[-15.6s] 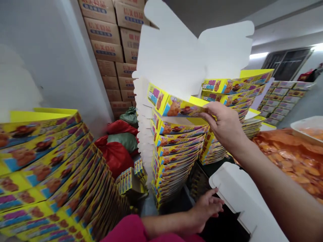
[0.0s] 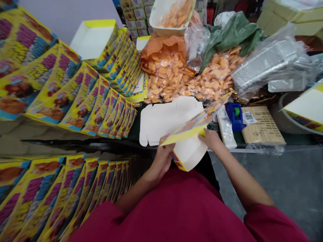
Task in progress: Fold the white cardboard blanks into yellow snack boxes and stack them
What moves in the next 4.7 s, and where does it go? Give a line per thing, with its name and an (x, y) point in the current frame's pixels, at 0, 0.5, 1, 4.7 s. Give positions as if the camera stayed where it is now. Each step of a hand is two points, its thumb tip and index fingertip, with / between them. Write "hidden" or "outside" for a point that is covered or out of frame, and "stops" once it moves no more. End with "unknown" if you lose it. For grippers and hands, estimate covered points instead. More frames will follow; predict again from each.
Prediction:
white and yellow cardboard box blank: (189, 143) (141, 158) hidden hidden
white and yellow cardboard box blank: (167, 118) (167, 118) (167, 118) (172, 126)

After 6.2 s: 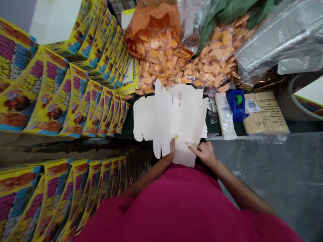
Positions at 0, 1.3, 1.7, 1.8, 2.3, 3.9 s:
white and yellow cardboard box blank: (181, 124) (181, 117) (176, 109) (180, 109) (189, 101) (181, 109)
right hand: (197, 148)/(190, 147) (191, 144)/(198, 131) (192, 133)/(189, 129) (191, 134)/(189, 128) (192, 132)/(197, 124) (187, 136)/(192, 129)

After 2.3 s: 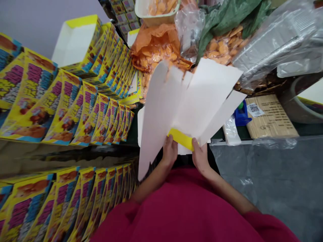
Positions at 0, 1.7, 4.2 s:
white and yellow cardboard box blank: (189, 108) (182, 115) (185, 129)
left hand: (171, 133)/(174, 132) (175, 135)/(174, 133) (175, 146)/(175, 145)
right hand: (194, 138)/(198, 130) (189, 142)/(194, 134) (205, 156)/(206, 156)

